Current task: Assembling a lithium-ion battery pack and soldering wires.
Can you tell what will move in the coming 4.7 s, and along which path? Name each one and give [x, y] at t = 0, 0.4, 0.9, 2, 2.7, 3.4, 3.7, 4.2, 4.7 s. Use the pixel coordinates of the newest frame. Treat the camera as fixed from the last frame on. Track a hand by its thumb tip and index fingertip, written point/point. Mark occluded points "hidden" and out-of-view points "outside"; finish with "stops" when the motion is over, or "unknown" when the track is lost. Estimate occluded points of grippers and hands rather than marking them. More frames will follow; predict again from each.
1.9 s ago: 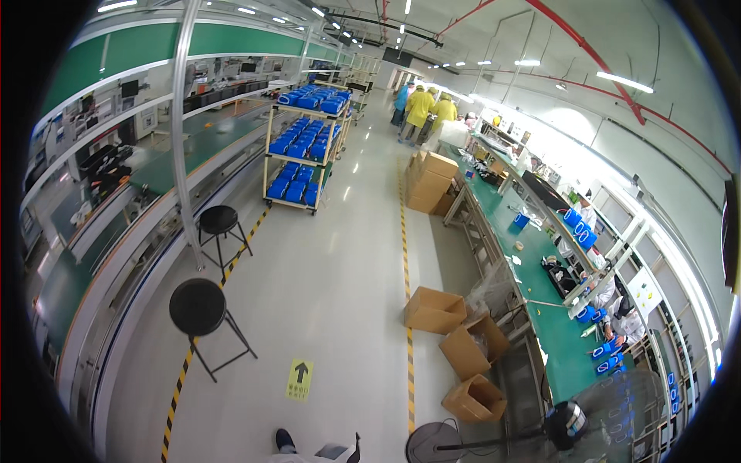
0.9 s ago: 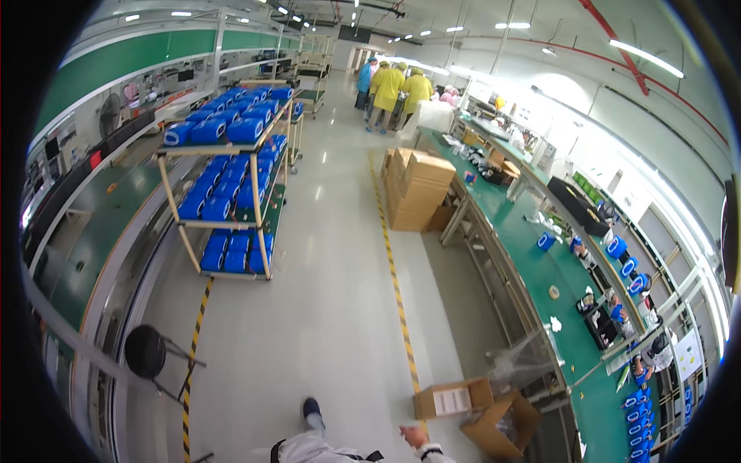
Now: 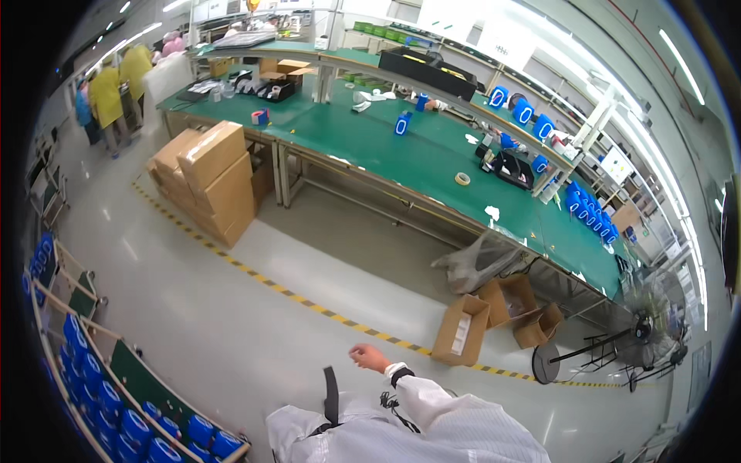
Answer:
left hand: outside [168, 350]/[170, 352] [137, 332]/[139, 334] [86, 231]/[87, 232] [77, 217]/[79, 221] [75, 175]/[77, 179] [81, 165]/[81, 167] [95, 158]/[95, 160] [102, 150]/[102, 153]
right hand: [360, 356]/[363, 360] [302, 324]/[300, 325] [213, 241]/[214, 244] [136, 192]/[135, 197] [111, 177]/[113, 181] [105, 142]/[106, 143] [103, 138]/[104, 141] [121, 130]/[122, 132] [131, 115]/[130, 118]

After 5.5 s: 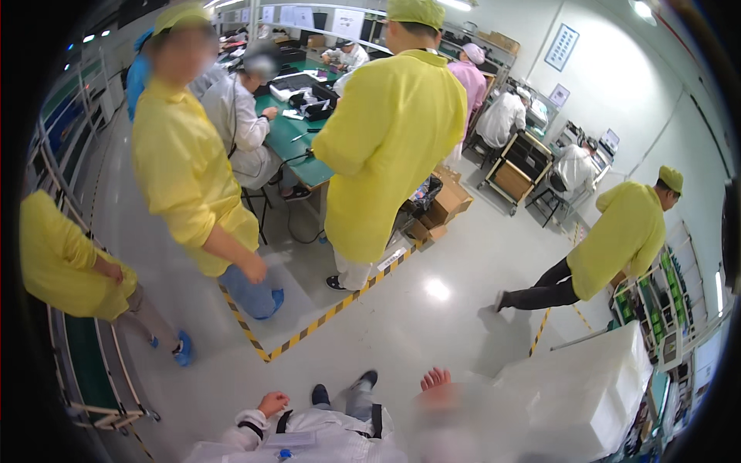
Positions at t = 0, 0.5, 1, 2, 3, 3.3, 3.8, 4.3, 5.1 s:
left hand: [287, 400]/[288, 401] [279, 409]/[275, 410] [282, 374]/[278, 373] outside outside outside unknown
right hand: [445, 371]/[434, 370] [464, 306]/[448, 302] outside outside unknown

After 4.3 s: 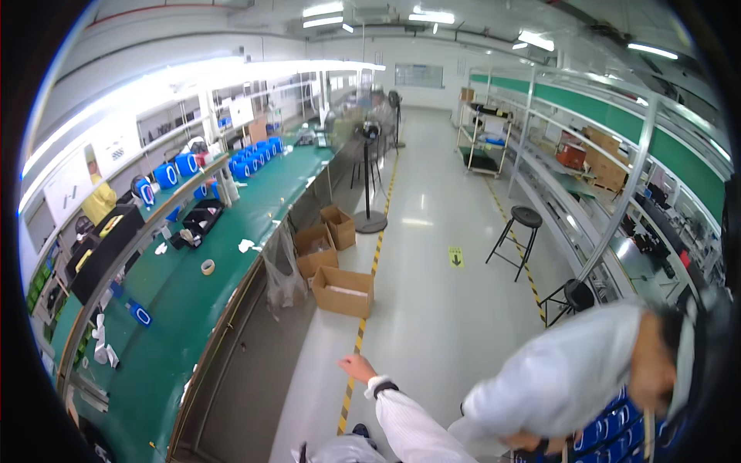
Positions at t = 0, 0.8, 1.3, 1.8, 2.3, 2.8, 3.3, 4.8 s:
left hand: outside [352, 307]/[351, 310] [398, 199]/[397, 202] [407, 198]/[406, 202] [410, 180]/[409, 183] [398, 157]/[397, 160] [376, 150]/[375, 152] [369, 131]/[369, 133]
right hand: [342, 356]/[346, 361] [437, 249]/[439, 255] [474, 268]/[476, 268] [458, 175]/[458, 176] [451, 168]/[451, 169] [425, 145]/[425, 145] [375, 126]/[374, 128] [346, 123]/[346, 125]

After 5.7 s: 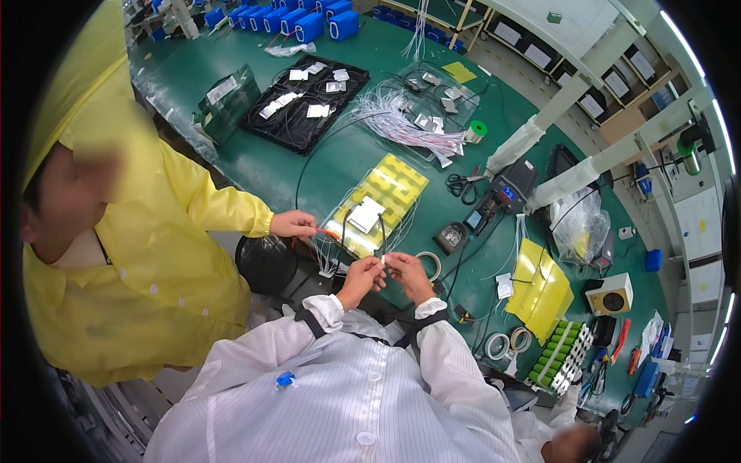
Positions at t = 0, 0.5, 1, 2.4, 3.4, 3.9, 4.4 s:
left hand: [381, 264]/[384, 267] [375, 260]/[373, 256] [374, 261]/[374, 256] [377, 263]/[377, 257] [389, 260]/[396, 260] [394, 259]/[393, 265] [393, 273]/[389, 269]

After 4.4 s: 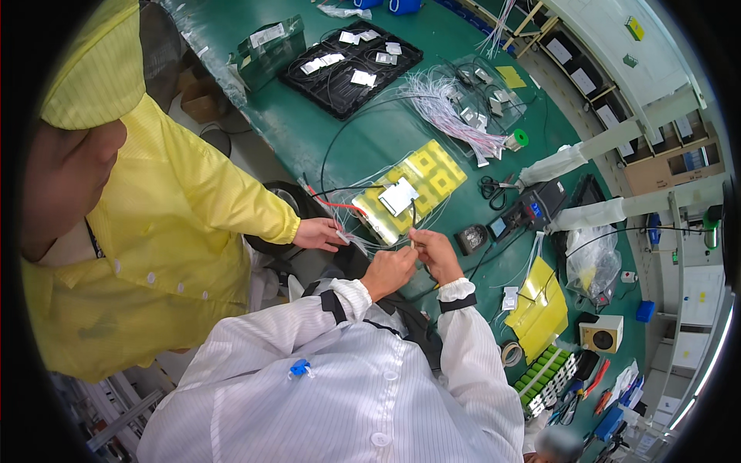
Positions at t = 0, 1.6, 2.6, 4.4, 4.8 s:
small piece of masking tape: [412, 242] [405, 235] [362, 156] [387, 208] [389, 208]
left hand: [413, 264]/[410, 259] [400, 235]/[399, 230] [361, 161]/[356, 161] [387, 209]/[385, 209] [386, 209]/[385, 210]
right hand: [413, 230]/[413, 239] [423, 221]/[428, 223] [413, 228]/[411, 228] [392, 215]/[396, 209] [395, 214]/[399, 208]

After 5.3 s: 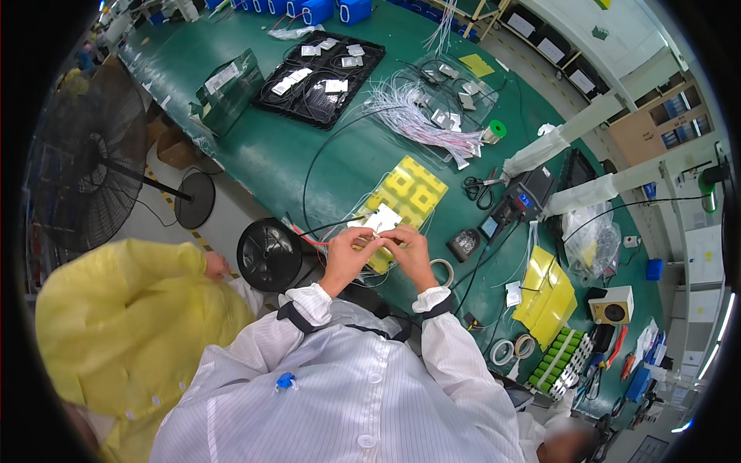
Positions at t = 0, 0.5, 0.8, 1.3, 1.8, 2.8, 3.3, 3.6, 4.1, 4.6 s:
small piece of masking tape: [376, 236] [379, 237] [380, 238] [377, 187] [366, 235] [377, 233] [351, 211] [375, 297] [385, 308] hidden
left hand: [376, 239]/[370, 233] [378, 240]/[374, 240] [375, 241]/[374, 235] [367, 191]/[365, 188] [362, 241]/[363, 237] [372, 233]/[374, 232] [345, 212]/[347, 213] [365, 296]/[367, 294] [383, 304]/[388, 305] [391, 319]/[398, 321]
right hand: [382, 242]/[383, 236] [382, 243]/[387, 237] [385, 245]/[386, 238] [392, 249]/[392, 244] [375, 245]/[380, 241] [381, 239]/[382, 236] [387, 266]/[385, 257] [385, 297]/[389, 282] [389, 319]/[392, 309] [403, 326]/[406, 318]

